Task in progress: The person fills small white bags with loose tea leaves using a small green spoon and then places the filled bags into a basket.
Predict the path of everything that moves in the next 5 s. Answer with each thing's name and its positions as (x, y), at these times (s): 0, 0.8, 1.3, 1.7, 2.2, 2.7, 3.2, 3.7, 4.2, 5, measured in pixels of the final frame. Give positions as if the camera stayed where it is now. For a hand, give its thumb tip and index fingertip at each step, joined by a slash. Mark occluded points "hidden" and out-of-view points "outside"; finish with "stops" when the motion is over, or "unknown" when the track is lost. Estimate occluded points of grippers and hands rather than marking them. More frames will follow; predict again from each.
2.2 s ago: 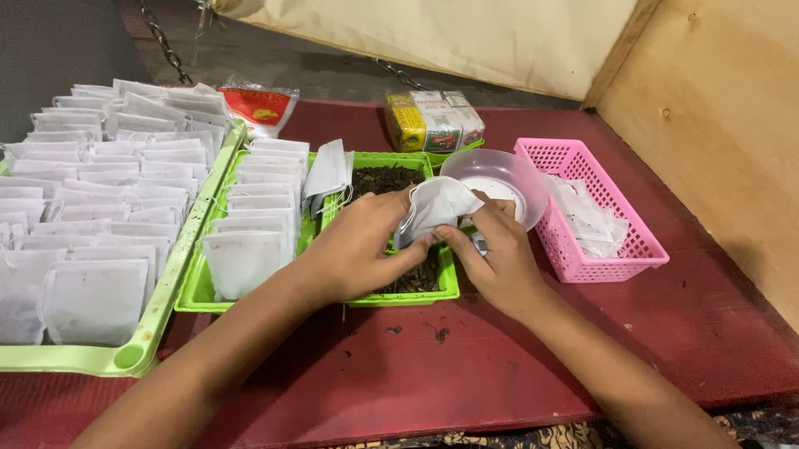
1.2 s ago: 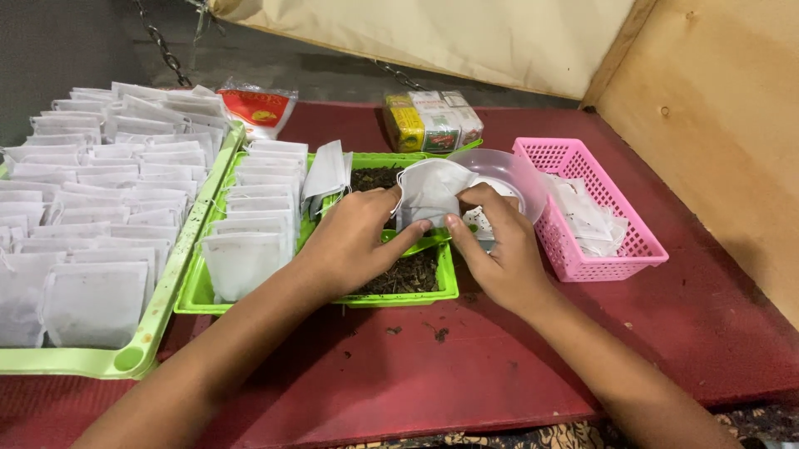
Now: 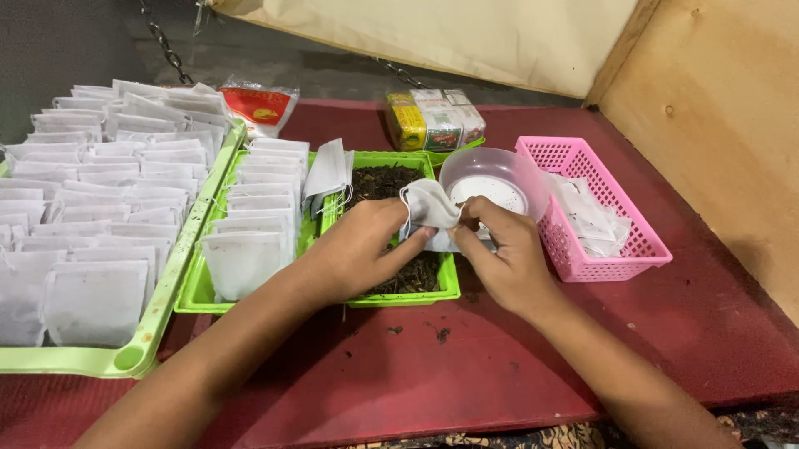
left hand: (426, 230)/(421, 232) (429, 233)/(415, 218) (420, 227)/(429, 185) (437, 230)/(423, 203) (436, 227)/(430, 188) (435, 230)/(437, 196) (427, 236)/(438, 204) (435, 227)/(437, 207) (425, 216)/(429, 211) (423, 223)/(430, 207)
right hand: (458, 227)/(457, 229) (444, 219)/(447, 210) (462, 203)/(467, 180) (450, 214)/(456, 214) (461, 210)/(462, 203) (457, 213)/(461, 196) (449, 221)/(459, 212) (448, 218)/(457, 206) (442, 223)/(443, 206) (443, 223)/(446, 218)

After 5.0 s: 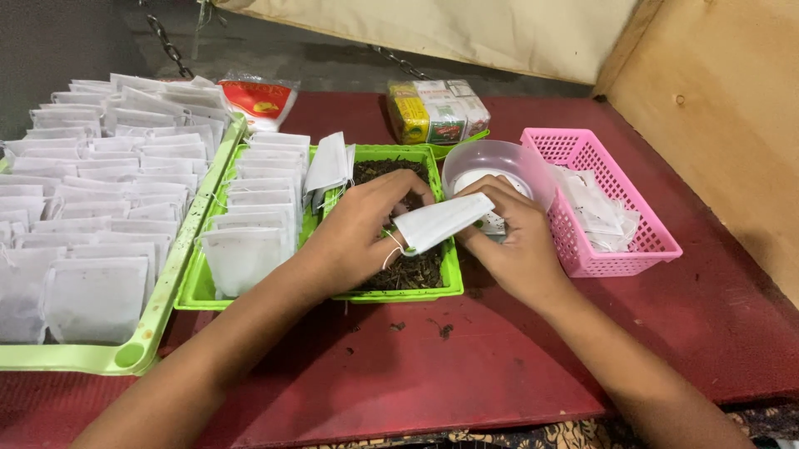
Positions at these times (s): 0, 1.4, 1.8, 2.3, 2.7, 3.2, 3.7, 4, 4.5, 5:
filled white tea bag: (441, 222) (445, 216) (439, 212) (434, 236) (443, 217) (459, 211) (459, 182) (490, 187) (506, 183) (490, 188)
left hand: (425, 219)/(433, 202) (432, 227)/(433, 222) (441, 243)/(427, 225) (437, 219)/(419, 238) (433, 217)/(435, 212) (430, 222)/(423, 210) (444, 208)/(450, 186) (478, 206)/(484, 182) (495, 187)/(482, 172) (469, 198)/(452, 166)
right hand: (446, 218)/(449, 213) (461, 212)/(454, 211) (470, 198)/(473, 216) (456, 210)/(456, 215) (461, 198)/(460, 195) (448, 215)/(453, 194) (447, 228)/(458, 192) (507, 185)/(515, 197) (532, 182)/(532, 142) (530, 188)/(529, 181)

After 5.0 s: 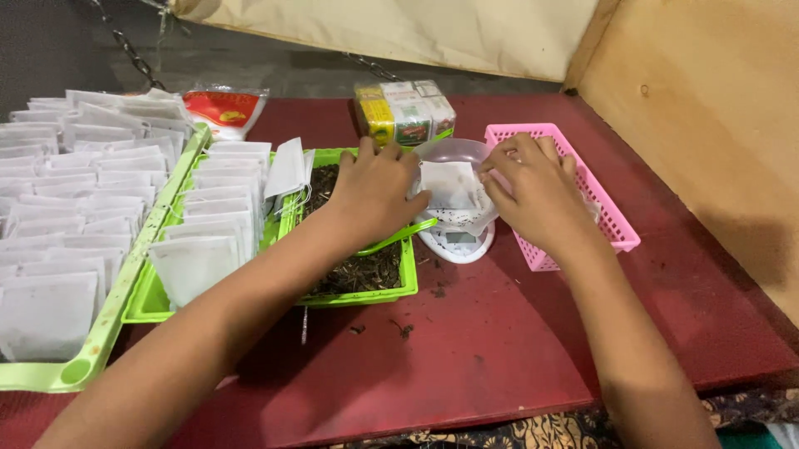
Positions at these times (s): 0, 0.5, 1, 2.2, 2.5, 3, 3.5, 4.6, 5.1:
filled white tea bag: (452, 186) (452, 186) (452, 186) (452, 186) (452, 186) (445, 180) (448, 178) (274, 172) (274, 205)
left hand: (425, 196)/(409, 166) (422, 195)/(415, 180) (420, 196)/(416, 189) (422, 198)/(418, 195) (421, 199)/(419, 186) (439, 185)/(435, 196) (444, 178)/(443, 183) (252, 190)/(248, 187) (278, 212)/(256, 216)
right hand: (484, 184)/(484, 176) (484, 186)/(483, 163) (481, 186)/(480, 174) (476, 184)/(476, 182) (475, 179)/(473, 178) (466, 186)/(461, 186) (466, 186)/(477, 205) (277, 165)/(261, 149) (289, 189)/(281, 179)

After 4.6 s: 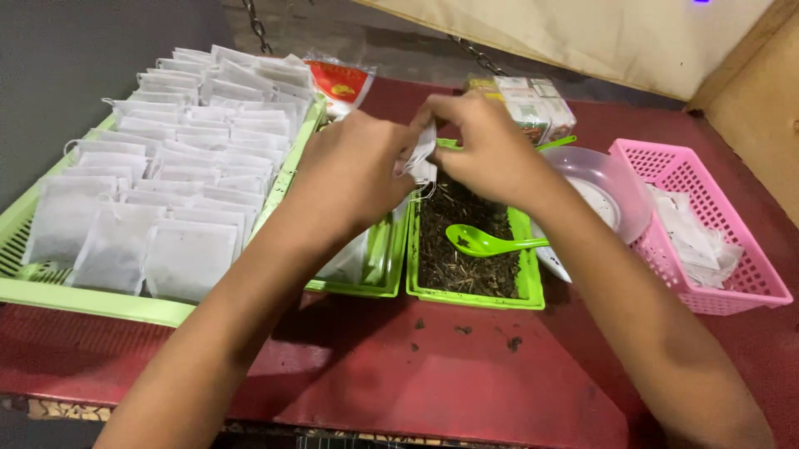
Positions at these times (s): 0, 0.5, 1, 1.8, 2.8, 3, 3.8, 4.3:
filled white tea bag: (418, 160) (405, 191) (388, 218) (437, 201) (437, 201) hidden hidden hidden
white drawstring tea bag: hidden hidden hidden (729, 240) (692, 89) (581, 117) (495, 157) (531, 175)
left hand: (401, 175)/(396, 171) (413, 200)/(388, 200) (419, 179)/(389, 172) (727, 228)/(701, 213) (669, 105)/(659, 93) (568, 126)/(537, 129) (490, 178)/(481, 168) (521, 201)/(479, 153)
right hand: (424, 153)/(413, 135) (423, 177)/(417, 167) (512, 92)/(509, 63) (693, 231)/(690, 214) (760, 166)/outside (669, 186)/(697, 158) (534, 221)/(547, 221) (547, 207)/(548, 184)

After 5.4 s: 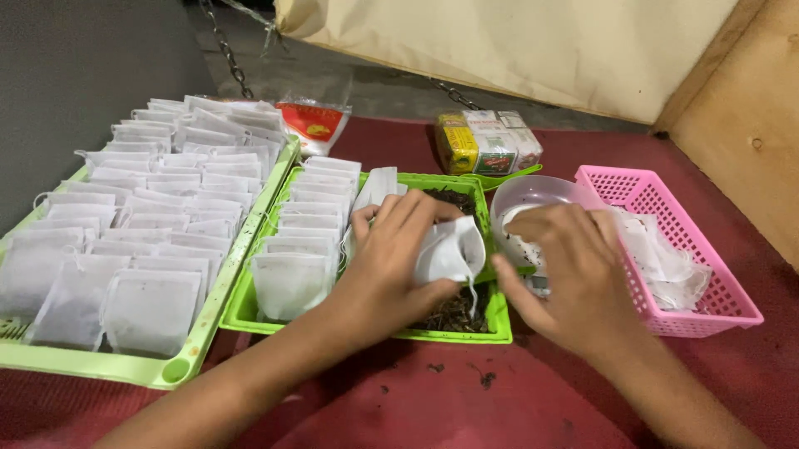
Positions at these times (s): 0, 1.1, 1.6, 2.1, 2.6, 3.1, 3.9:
white drawstring tea bag: (447, 252) (426, 231) (423, 227) (422, 226) (398, 209) stops
small green spoon: hidden (470, 231) (463, 253) (467, 259) (450, 245) (446, 254) (449, 237)
left hand: (455, 284)/(456, 227) (436, 255)/(433, 211) (427, 252)/(441, 197) (427, 247)/(444, 194) (413, 219)/(423, 169) (419, 213)/(424, 168) (418, 225)/(424, 172)
right hand: (497, 260)/(515, 231) (486, 247)/(507, 258) (486, 256)/(498, 261) (477, 269)/(495, 253) (489, 264)/(482, 241) (477, 270)/(468, 253) (492, 259)/(476, 234)

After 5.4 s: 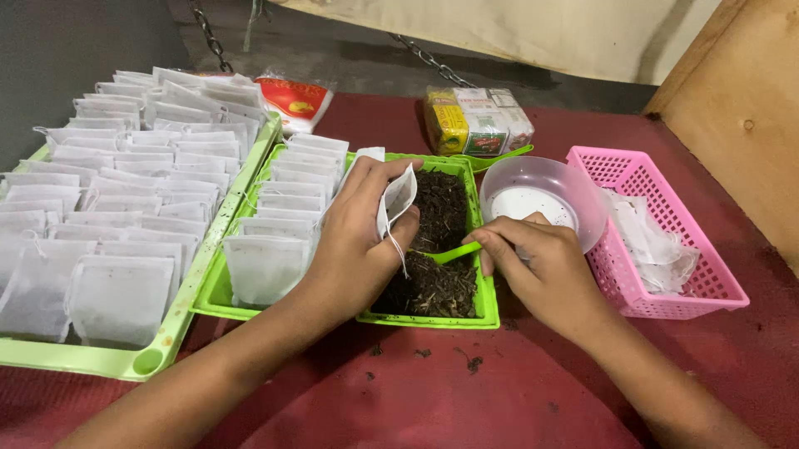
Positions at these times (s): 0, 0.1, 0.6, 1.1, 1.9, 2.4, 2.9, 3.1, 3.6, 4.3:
white drawstring tea bag: (396, 201) (396, 201) (397, 202) (400, 202) (402, 220) (403, 220) (405, 220) (405, 222) (407, 225) (414, 242)
small green spoon: (452, 253) (450, 251) (455, 239) (455, 224) (461, 200) (456, 215) (471, 230) (478, 223) (488, 229) (487, 234)
left hand: (410, 215)/(422, 161) (411, 215)/(423, 162) (412, 215)/(424, 163) (412, 221)/(420, 144) (402, 253)/(410, 179) (403, 252)/(411, 182) (403, 253)/(413, 184) (403, 255)/(412, 184) (403, 255)/(416, 189) (408, 266)/(427, 210)
right hand: (481, 230)/(470, 250) (482, 230)/(466, 244) (480, 245)/(468, 228) (493, 220)/(498, 228) (481, 217)/(481, 214) (480, 226)/(482, 226) (502, 221)/(490, 223) (515, 207)/(506, 207) (534, 186)/(523, 207) (538, 185)/(523, 211)

